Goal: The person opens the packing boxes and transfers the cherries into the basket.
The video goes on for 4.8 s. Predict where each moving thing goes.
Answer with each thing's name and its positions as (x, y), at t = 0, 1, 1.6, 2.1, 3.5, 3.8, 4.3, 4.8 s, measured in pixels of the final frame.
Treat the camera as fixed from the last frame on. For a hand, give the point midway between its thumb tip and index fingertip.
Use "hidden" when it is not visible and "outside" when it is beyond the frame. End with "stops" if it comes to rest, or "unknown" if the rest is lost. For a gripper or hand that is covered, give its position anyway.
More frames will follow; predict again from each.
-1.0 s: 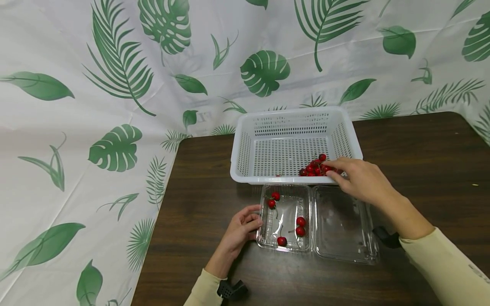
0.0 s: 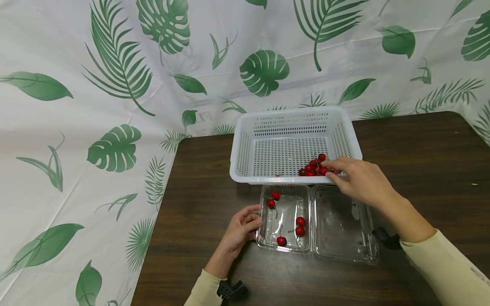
red cherry: (281, 241) (281, 241) hidden hidden (282, 237) (282, 236) (282, 234) (290, 209)
right hand: (327, 171) (285, 230) (283, 245) (283, 243) (285, 239) (285, 239) (286, 236) (291, 211)

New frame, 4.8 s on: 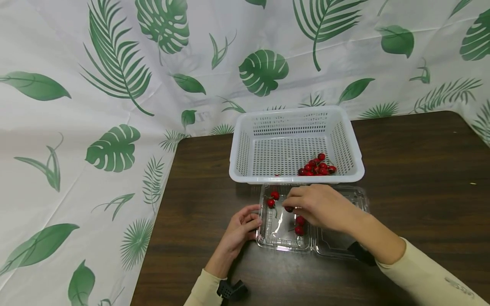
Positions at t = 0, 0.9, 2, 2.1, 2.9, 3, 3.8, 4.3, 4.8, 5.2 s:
red cherry: (289, 208) (315, 174) hidden hidden hidden hidden hidden hidden hidden hidden
red cherry: (300, 220) (300, 220) (300, 220) (300, 220) hidden hidden hidden hidden hidden (301, 198)
right hand: (291, 211) (318, 176) (320, 173) (315, 177) (297, 225) (299, 223) (299, 224) (291, 224) (292, 215) (300, 199)

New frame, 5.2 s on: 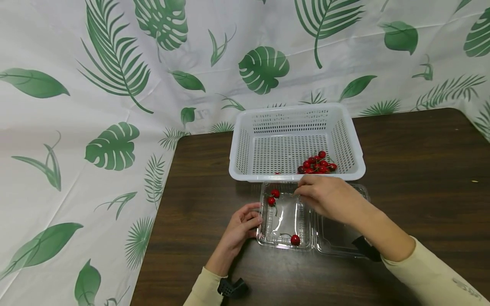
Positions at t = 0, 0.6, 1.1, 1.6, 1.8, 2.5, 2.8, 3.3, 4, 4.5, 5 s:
red cherry: (302, 196) (315, 173) hidden hidden hidden hidden hidden hidden hidden hidden hidden
red cherry: (276, 194) (276, 194) (276, 194) (276, 194) (276, 194) (276, 194) (277, 200) (279, 210) (284, 218) (287, 207) (296, 191)
right hand: (301, 198) (315, 176) (322, 169) (323, 169) (323, 169) (283, 202) (276, 203) (279, 211) (285, 221) (285, 210) (296, 195)

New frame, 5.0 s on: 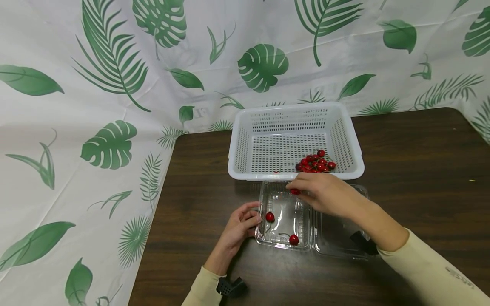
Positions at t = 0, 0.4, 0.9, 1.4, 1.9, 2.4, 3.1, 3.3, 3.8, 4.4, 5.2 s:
red cherry: (295, 190) (307, 175) (318, 164) hidden hidden hidden hidden hidden hidden hidden hidden
red cherry: (269, 218) (269, 218) (269, 218) (269, 218) (269, 218) (269, 218) (277, 217) (278, 218) hidden hidden (304, 192)
right hand: (295, 194) (305, 179) (318, 165) (324, 163) (313, 169) (279, 219) (279, 231) (284, 234) (290, 233) (288, 222) (303, 195)

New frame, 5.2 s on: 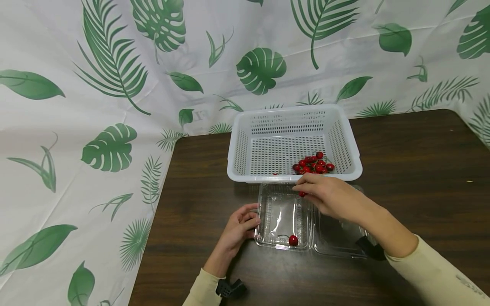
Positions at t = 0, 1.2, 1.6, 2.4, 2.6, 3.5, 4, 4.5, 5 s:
right hand: (301, 196) (323, 172) (324, 171) (319, 179) (305, 196) (291, 241) (294, 243) (290, 238) (290, 229)

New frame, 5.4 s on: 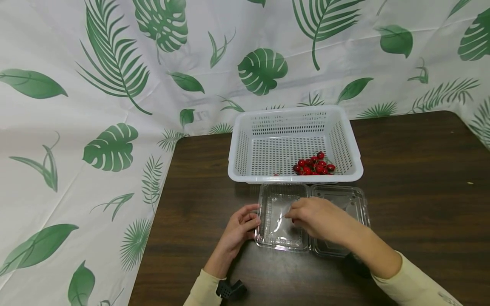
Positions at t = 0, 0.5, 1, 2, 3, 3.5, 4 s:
red cherry: hidden hidden (305, 192) (318, 173) hidden hidden hidden
right hand: (292, 223) (295, 212) (306, 194) (319, 173) (324, 174) stops

